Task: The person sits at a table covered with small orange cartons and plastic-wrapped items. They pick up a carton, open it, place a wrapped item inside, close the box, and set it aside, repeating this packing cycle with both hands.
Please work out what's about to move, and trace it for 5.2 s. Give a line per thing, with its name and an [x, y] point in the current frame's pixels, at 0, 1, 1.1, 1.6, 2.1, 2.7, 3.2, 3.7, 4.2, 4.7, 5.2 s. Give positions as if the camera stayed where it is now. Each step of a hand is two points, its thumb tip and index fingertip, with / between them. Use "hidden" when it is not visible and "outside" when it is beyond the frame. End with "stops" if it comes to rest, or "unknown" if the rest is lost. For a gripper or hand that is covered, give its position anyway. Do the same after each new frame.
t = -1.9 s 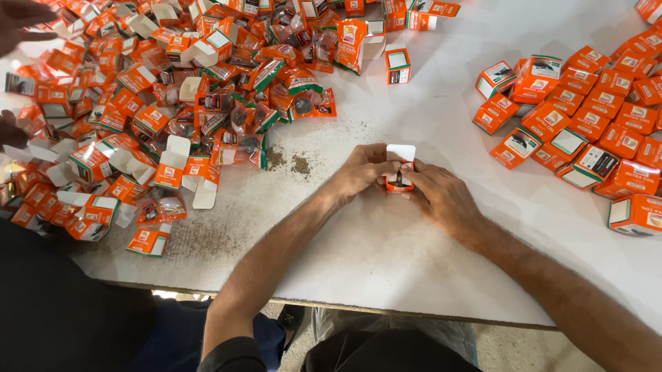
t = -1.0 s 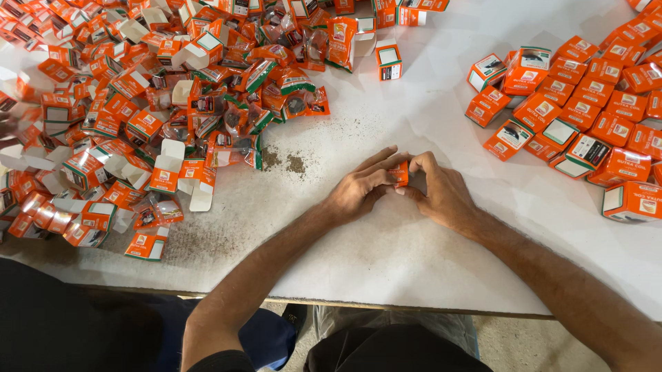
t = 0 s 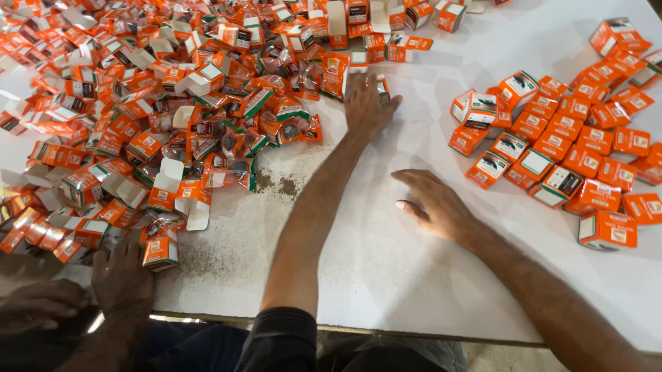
small orange carton: [379, 89] [394, 187] [393, 186] [397, 181] [396, 189] [390, 191] [391, 191] [391, 195] [393, 196] [441, 153] [489, 111]
orange plastic-wrapped packet: [300, 130] [335, 162] [338, 165] [396, 199] [398, 194] hidden hidden hidden hidden hidden hidden
left hand: [401, 98]/[373, 71] [324, 172]/[330, 150] [327, 176]/[333, 157] [394, 205]/[396, 187] [401, 197]/[400, 188] [390, 183]/[394, 175] [388, 183]/[384, 181] [391, 209]/[393, 189] [389, 212]/[385, 204] [377, 212]/[382, 191] [418, 115]/[405, 84]
right hand: [399, 205]/[397, 176] [397, 204]/[400, 170] [396, 207]/[399, 173] [399, 215]/[397, 183] [394, 217]/[397, 181] [394, 214]/[397, 185] [397, 214]/[399, 190] [392, 212]/[412, 186] [391, 214]/[411, 189] [443, 172]/[452, 157] [402, 203]/[399, 179]

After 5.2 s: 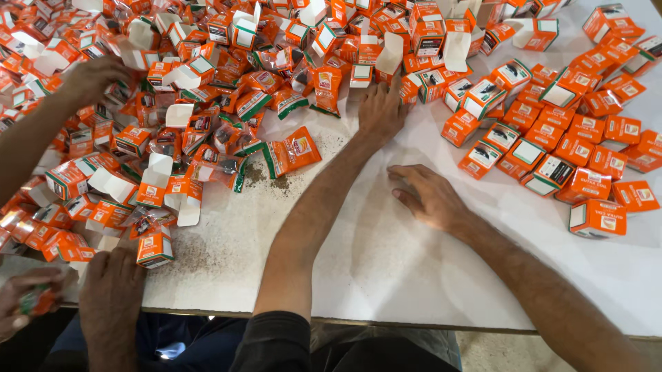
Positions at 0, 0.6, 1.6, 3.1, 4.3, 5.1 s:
small orange carton: [403, 90] [378, 182] [385, 186] [377, 187] [384, 191] [522, 72]
orange plastic-wrapped packet: [292, 152] [295, 146] [376, 180] hidden hidden hidden
left hand: [411, 105]/[397, 73] [318, 167]/[309, 135] [391, 191]/[380, 175] [379, 203]/[378, 183] [375, 204]/[378, 193] [339, 87]/[313, 68]
right hand: [395, 195]/[392, 170] [377, 196]/[386, 163] [383, 203]/[386, 174] [382, 201]/[399, 172] [380, 204]/[381, 177] [392, 190]/[397, 151]

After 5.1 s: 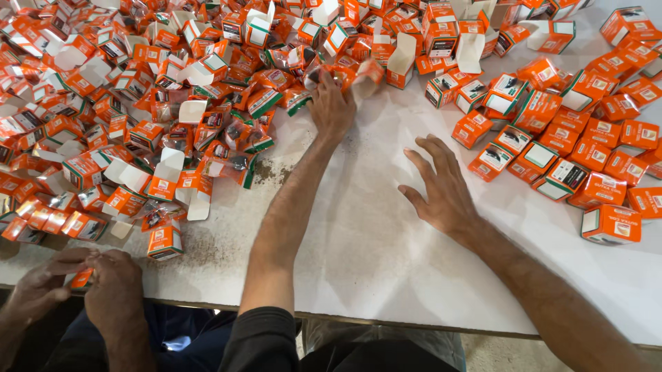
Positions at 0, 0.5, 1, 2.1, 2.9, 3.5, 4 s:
small orange carton: [400, 64] [396, 75] [406, 169] [396, 180] [388, 185] [391, 185] [395, 182]
orange plastic-wrapped packet: [341, 74] [341, 74] [339, 79] [391, 175] hidden hidden hidden
small orange carton: [367, 76] [379, 83] [392, 90] stops
left hand: [350, 86]/[325, 67] [391, 102]/[405, 83] [348, 101]/[345, 71] [392, 193]/[395, 179] [387, 174]/[381, 174] [389, 176]/[392, 162] [392, 193]/[392, 182]
right hand: [401, 190]/[407, 151] [410, 182]/[415, 146] [398, 186]/[412, 152] [389, 206]/[399, 176] [393, 203]/[397, 171] [393, 203]/[397, 181] [394, 199]/[411, 173]

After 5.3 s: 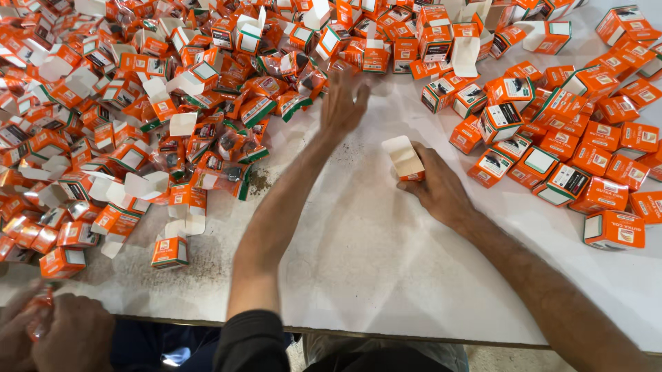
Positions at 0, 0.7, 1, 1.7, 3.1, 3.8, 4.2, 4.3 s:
small orange carton: [407, 163] [388, 182] [388, 184] [382, 186] [385, 191] [391, 176] [500, 122] [496, 165]
orange plastic-wrapped packet: [343, 70] [354, 149] [381, 189] [382, 182] hidden hidden hidden hidden
left hand: [369, 84]/[355, 65] [360, 169]/[353, 155] [373, 202]/[380, 181] [375, 180]/[370, 167] [382, 206]/[390, 181] [384, 215]/[382, 191] [392, 143]/[388, 127] [422, 113]/[414, 87]
right hand: [402, 187]/[414, 147] [393, 206]/[396, 174] [393, 210]/[390, 180] [387, 211]/[389, 175] [391, 208]/[404, 183] [397, 195]/[391, 160] [451, 155]/[463, 124] [416, 178]/[418, 153]

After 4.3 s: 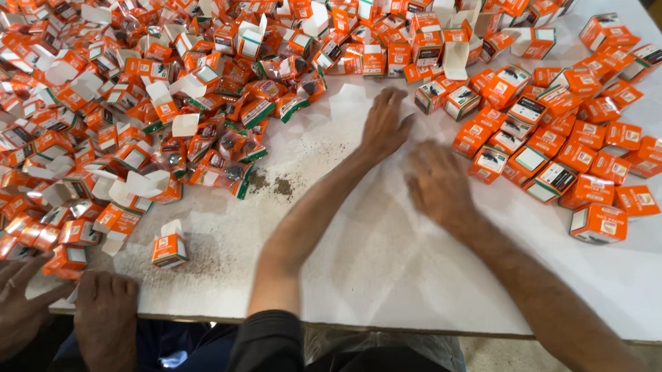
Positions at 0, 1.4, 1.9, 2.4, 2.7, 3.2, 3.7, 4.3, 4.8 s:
small orange carton: [432, 95] [382, 179] [394, 190] [388, 179] [389, 180] [380, 180] [377, 181] [379, 185] [383, 185]
orange plastic-wrapped packet: [292, 105] [333, 160] [382, 177] [383, 178] [376, 167] [376, 173] [372, 177] hidden hidden
left hand: [416, 115]/[408, 91] [341, 170]/[326, 145] [380, 190]/[372, 191] [390, 196]/[386, 174] [394, 176]/[389, 172] [382, 180]/[373, 172] [364, 175]/[374, 175] [379, 200]/[382, 176] [376, 200]/[377, 189]
right hand: [411, 177]/[413, 153] [383, 205]/[388, 169] [383, 204]/[389, 181] [387, 202]/[391, 176] [388, 201]/[393, 176] [381, 204]/[393, 167] [387, 204]/[383, 177] [385, 202]/[397, 176] [381, 203]/[397, 176]

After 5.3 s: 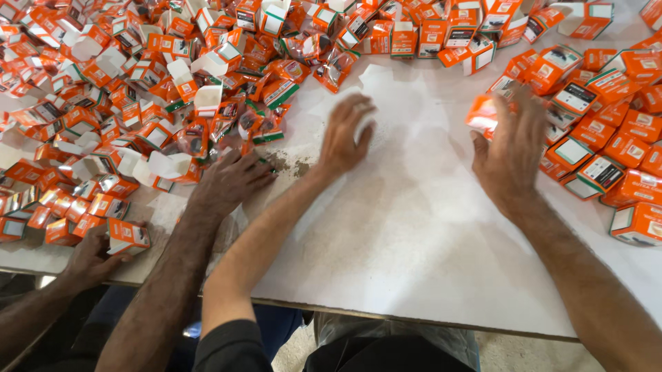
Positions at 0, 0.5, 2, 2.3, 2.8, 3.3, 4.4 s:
small orange carton: [404, 39] [399, 27] [407, 171] [406, 169] [400, 168] [400, 171] [403, 177]
orange plastic-wrapped packet: [335, 70] [335, 70] [409, 168] [412, 171] [401, 163] [399, 170] hidden
left hand: [372, 124]/[375, 108] [416, 33]/[385, 6] [408, 185]/[405, 154] [405, 173]/[405, 164] [400, 164]/[399, 157] [400, 158]/[398, 163] [400, 188]/[401, 178]
right hand: [463, 136]/[487, 101] [422, 175]/[430, 134] [407, 191]/[406, 158] [404, 191]/[400, 154] [405, 191]/[411, 159] [404, 193]/[405, 173] [405, 200]/[411, 147]

